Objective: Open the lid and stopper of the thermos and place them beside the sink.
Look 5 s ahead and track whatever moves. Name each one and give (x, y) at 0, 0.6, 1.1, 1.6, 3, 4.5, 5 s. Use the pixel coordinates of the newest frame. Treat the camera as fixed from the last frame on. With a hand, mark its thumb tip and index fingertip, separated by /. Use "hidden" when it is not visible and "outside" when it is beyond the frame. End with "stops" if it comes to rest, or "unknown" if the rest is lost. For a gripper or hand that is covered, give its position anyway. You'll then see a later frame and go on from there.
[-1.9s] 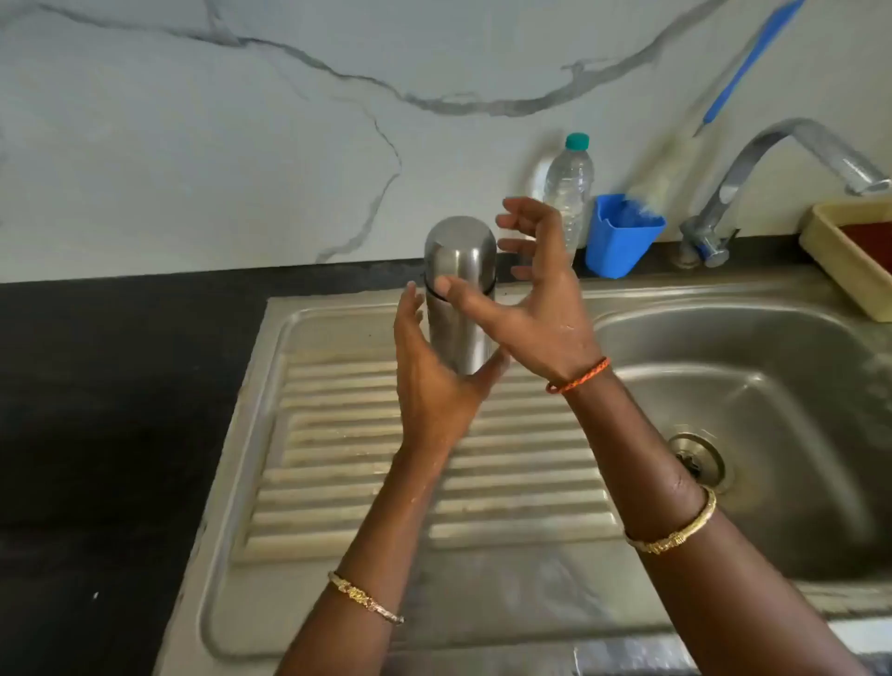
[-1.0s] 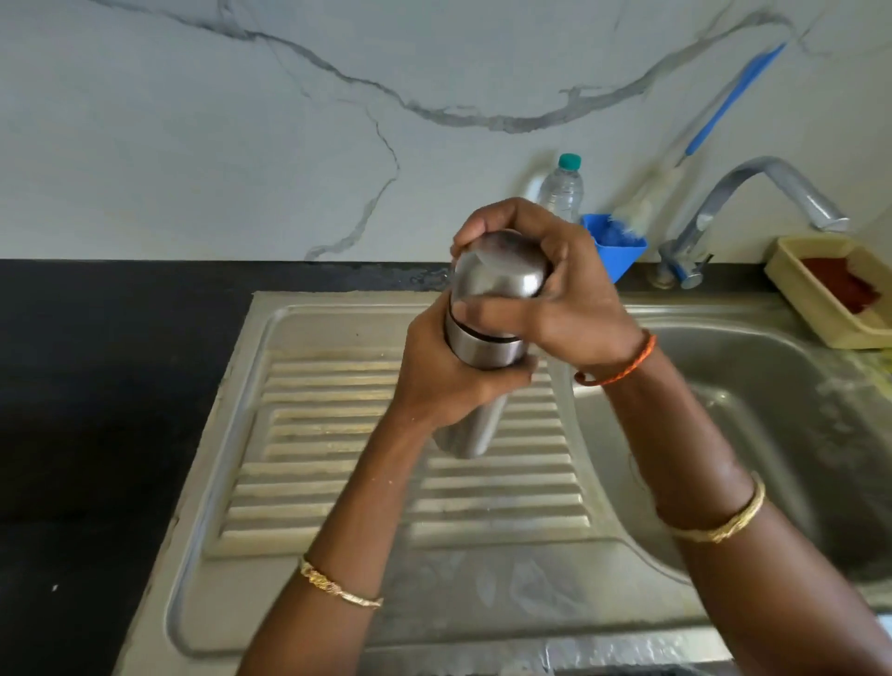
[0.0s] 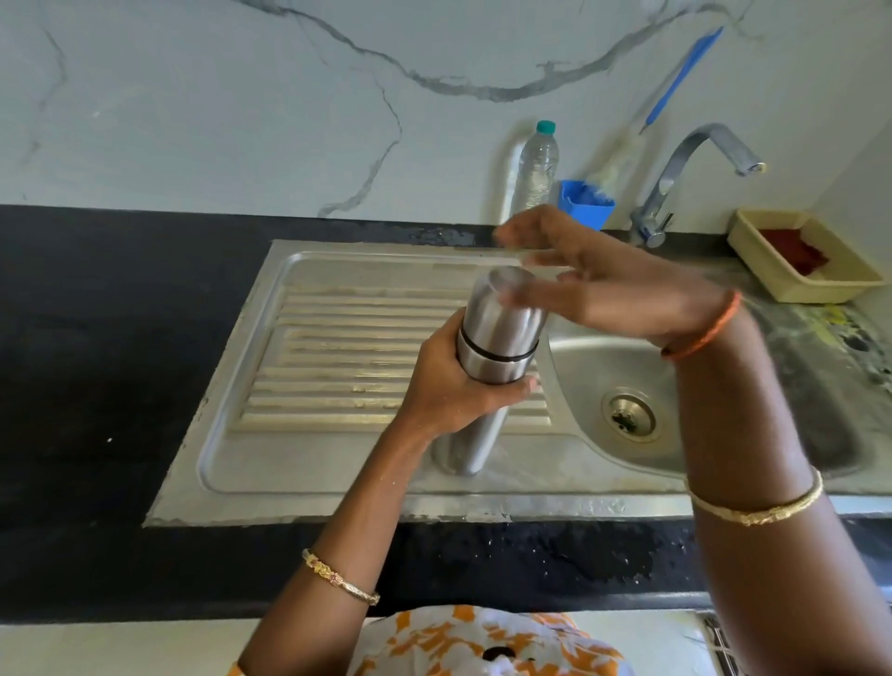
steel cup lid: (505, 311) (487, 316) (487, 317) (494, 306) (491, 293) stops
left hand: (531, 385)/(502, 330) (515, 388)/(491, 338) (512, 393)/(494, 344) (511, 399)/(489, 349) (517, 396)/(488, 344) (513, 406)/(498, 356) (504, 413)/(492, 368)
right hand: (484, 290)/(489, 238) (471, 331)/(434, 263) (493, 352)/(441, 285) (468, 320)/(484, 273) (510, 256)/(533, 254) (484, 351)/(450, 305) (441, 332)/(500, 287)

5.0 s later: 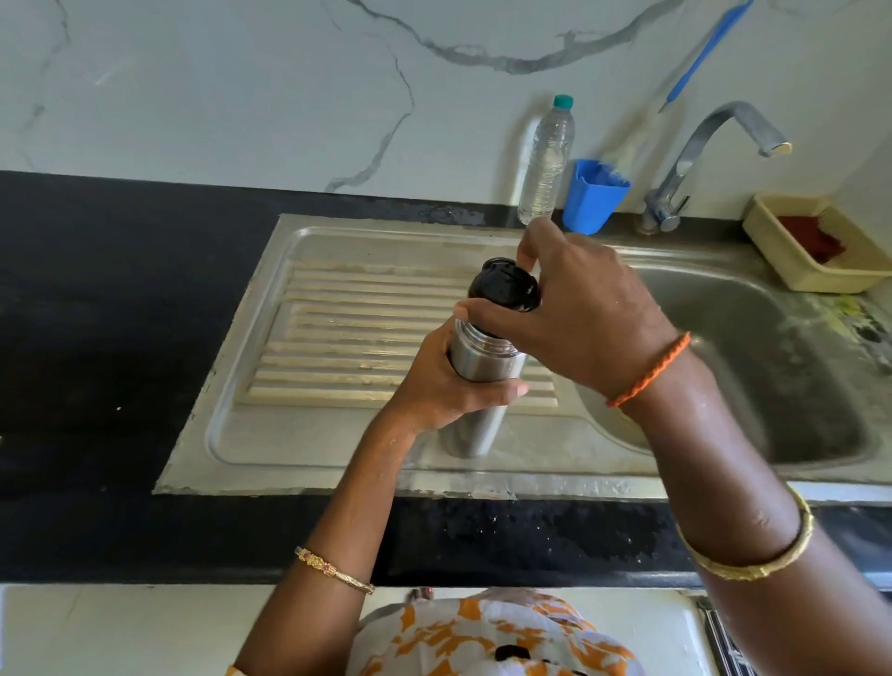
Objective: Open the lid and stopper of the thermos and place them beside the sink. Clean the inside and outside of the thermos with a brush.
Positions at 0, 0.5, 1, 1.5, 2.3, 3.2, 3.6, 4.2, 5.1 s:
steel thermos body: (479, 386) (481, 384) (480, 383) (505, 377) (534, 378) (523, 369) (494, 363) (493, 364) (658, 346)
black thermos stopper: (503, 295) (502, 300) (504, 295) (546, 287) (609, 311) (650, 279) (546, 301) (528, 310) (503, 322)
left hand: (514, 391)/(503, 346) (522, 385)/(507, 331) (523, 389)/(500, 344) (553, 378)/(526, 316) (582, 399)/(572, 336) (569, 394)/(551, 331) (530, 385)/(510, 342) (528, 389)/(506, 335) (700, 366)/(662, 321)
right hand: (456, 305)/(516, 262) (500, 318)/(472, 265) (465, 315)/(501, 264) (543, 296)/(521, 237) (627, 353)/(585, 264) (669, 327)/(675, 255) (527, 326)/(545, 300) (496, 338)/(519, 310) (711, 327)/(697, 321)

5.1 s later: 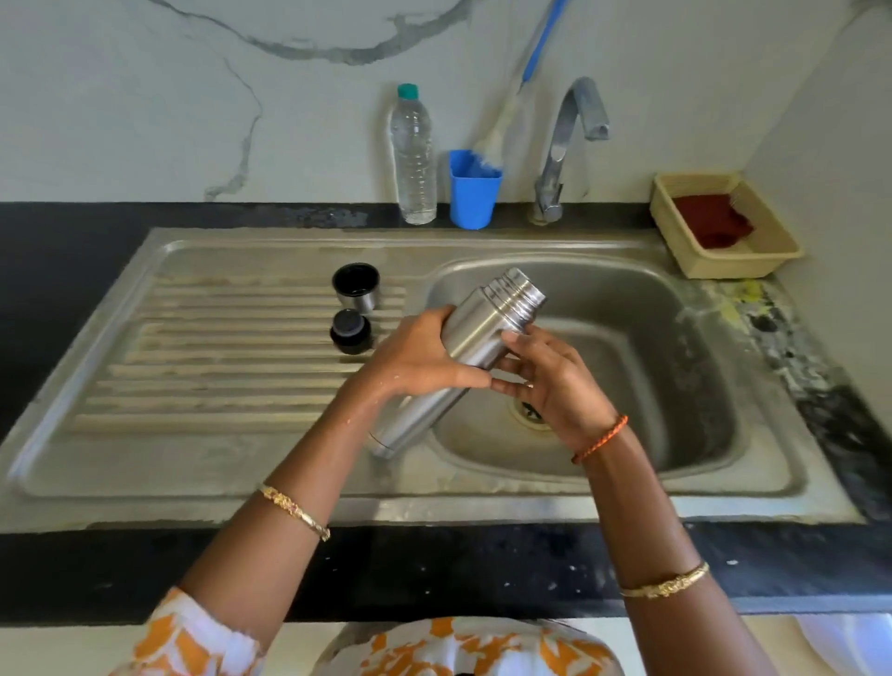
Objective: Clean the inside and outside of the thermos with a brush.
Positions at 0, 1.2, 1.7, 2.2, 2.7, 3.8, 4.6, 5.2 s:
steel thermos body: (454, 360) (555, 356) (561, 362) (557, 368) (558, 372) (552, 375) (540, 387) (538, 387)
left hand: (496, 380)/(481, 328) (594, 370)/(573, 348) (609, 371)/(585, 351) (607, 372)/(588, 353) (615, 370)/(576, 337) (618, 367)/(577, 345) (603, 368)/(570, 359) (608, 368)/(570, 363)
right hand: (496, 339)/(489, 331) (595, 321)/(579, 335) (607, 318)/(588, 333) (603, 321)/(585, 345) (609, 321)/(591, 343) (602, 321)/(589, 350) (589, 332)/(573, 362) (586, 333)/(569, 363)

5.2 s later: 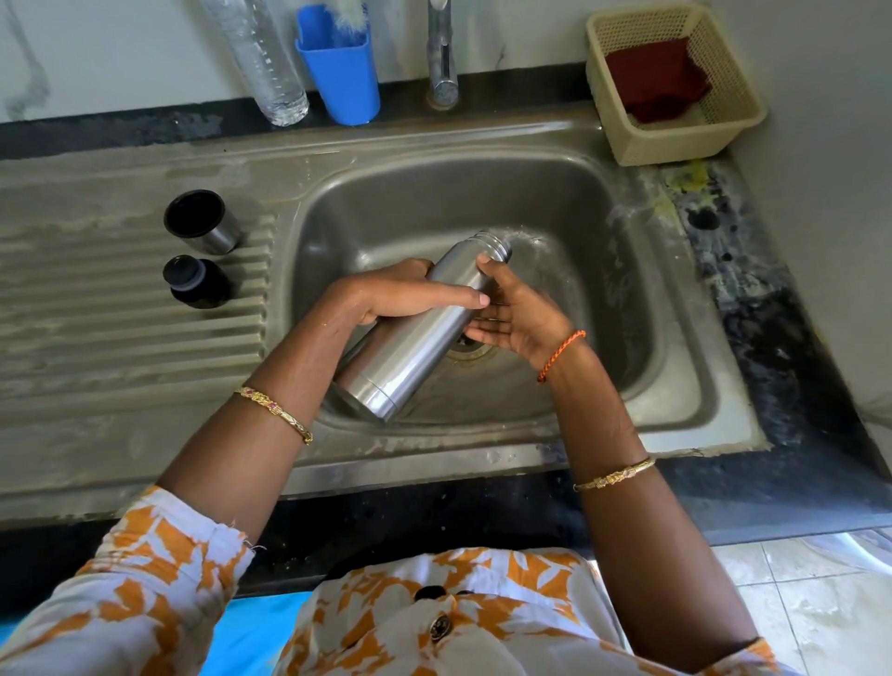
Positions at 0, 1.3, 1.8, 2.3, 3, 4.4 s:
steel thermos body: (421, 328) (447, 329) (436, 319) (424, 312) (367, 213) (308, 144)
blue and white bottle brush: (347, 13) (347, 13) (347, 13) (347, 13) (347, 13) outside
right hand: (472, 258)/(465, 292) (513, 259)/(496, 300) (505, 256)/(497, 302) (507, 265)/(492, 276) (401, 111)/(392, 121) outside

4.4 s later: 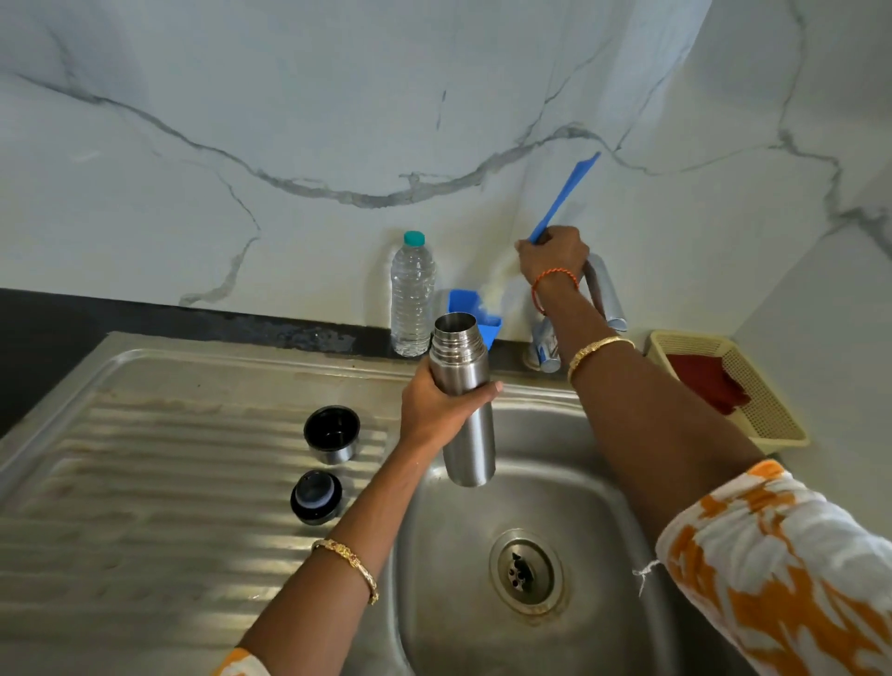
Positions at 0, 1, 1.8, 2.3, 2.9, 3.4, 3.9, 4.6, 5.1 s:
steel thermos body: (464, 401) (476, 430) (512, 493) (501, 501) (509, 524) (544, 537) (562, 529) (554, 519) (573, 525)
blue and white bottle brush: (527, 248) (666, 228) (823, 459) (771, 451) (655, 466) (616, 516) (638, 527) (614, 547) (633, 558)
left hand: (500, 388)/(463, 362) (519, 427)/(484, 381) (541, 537)/(536, 465) (534, 544)/(517, 476) (537, 571)/(528, 501) (577, 583)/(569, 511) (591, 585)/(584, 509) (584, 565)/(587, 494) (592, 566)/(597, 472)
right hand: (524, 236)/(533, 239) (677, 197)/(678, 230) (842, 443)/(840, 458) (770, 439)/(776, 449) (643, 463)/(651, 469) (598, 518)/(610, 516) (687, 502)/(689, 507) (776, 618)/(703, 599) (625, 536)/(597, 539)

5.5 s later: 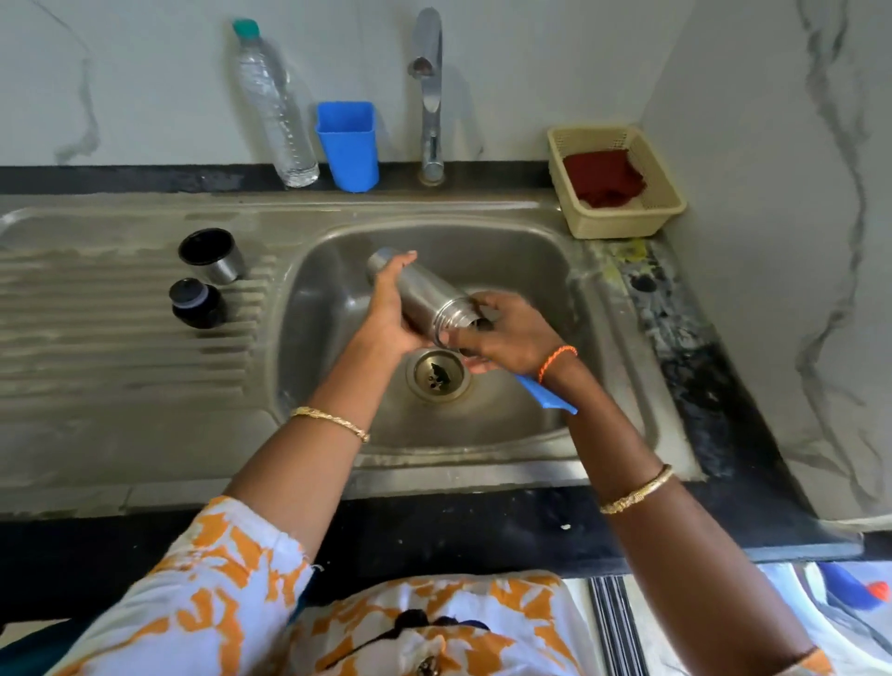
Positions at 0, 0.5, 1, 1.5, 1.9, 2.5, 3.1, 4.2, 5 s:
steel thermos body: (426, 297) (408, 282) (413, 272) (376, 238) (376, 234) (379, 202) (406, 220) (402, 194) (369, 236)
blue and white bottle brush: (530, 385) (472, 315) (487, 313) (463, 297) (466, 297) (498, 283) (470, 290) (492, 275) (507, 325)
left hand: (424, 255)/(440, 289) (424, 247)/(419, 274) (413, 238)/(427, 260) (388, 203)/(400, 236) (393, 200)/(399, 231) (377, 179)/(415, 199) (411, 169)/(418, 205) (407, 173)/(423, 187) (372, 183)/(378, 216)
right hand: (442, 340)/(451, 309) (496, 324)/(493, 343) (513, 325)/(512, 329) (495, 311)/(488, 340) (493, 300)/(495, 342) (525, 288)/(535, 326) (485, 300)/(506, 342) (502, 275)/(486, 292) (526, 333)/(516, 347)

